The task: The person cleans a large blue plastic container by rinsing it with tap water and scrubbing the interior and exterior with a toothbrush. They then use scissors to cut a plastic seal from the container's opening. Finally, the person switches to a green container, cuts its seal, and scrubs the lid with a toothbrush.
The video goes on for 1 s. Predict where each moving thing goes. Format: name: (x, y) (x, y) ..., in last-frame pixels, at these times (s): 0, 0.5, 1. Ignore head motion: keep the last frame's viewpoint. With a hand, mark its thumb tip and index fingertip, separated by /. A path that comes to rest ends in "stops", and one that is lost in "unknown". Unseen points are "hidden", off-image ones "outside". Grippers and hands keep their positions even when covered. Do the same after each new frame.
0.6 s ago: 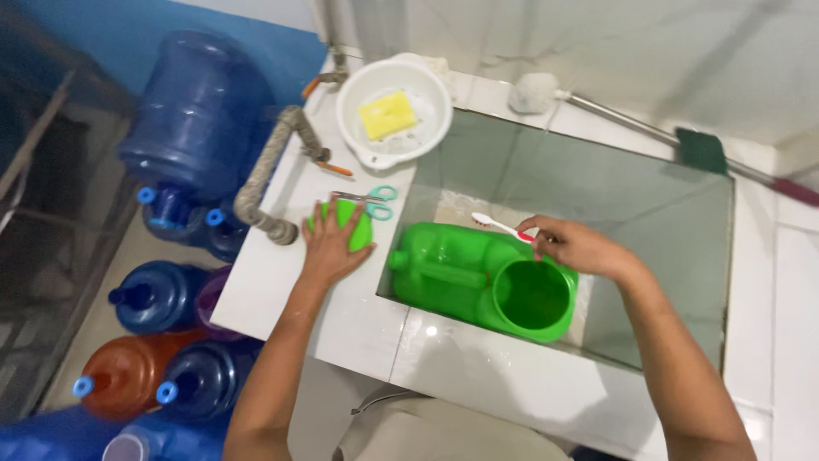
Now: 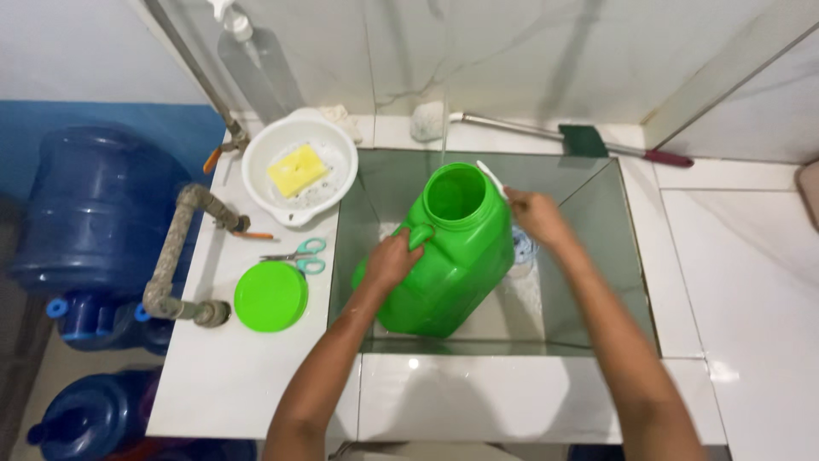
green plastic container: (442, 254) (446, 243) (443, 235)
white and red toothbrush: (498, 184) (479, 201) (516, 158)
left hand: (420, 248)/(406, 239) (431, 227)/(415, 223) (424, 229)/(409, 225)
right hand: (516, 207)/(506, 190) (485, 227)/(481, 202) (537, 182)/(522, 167)

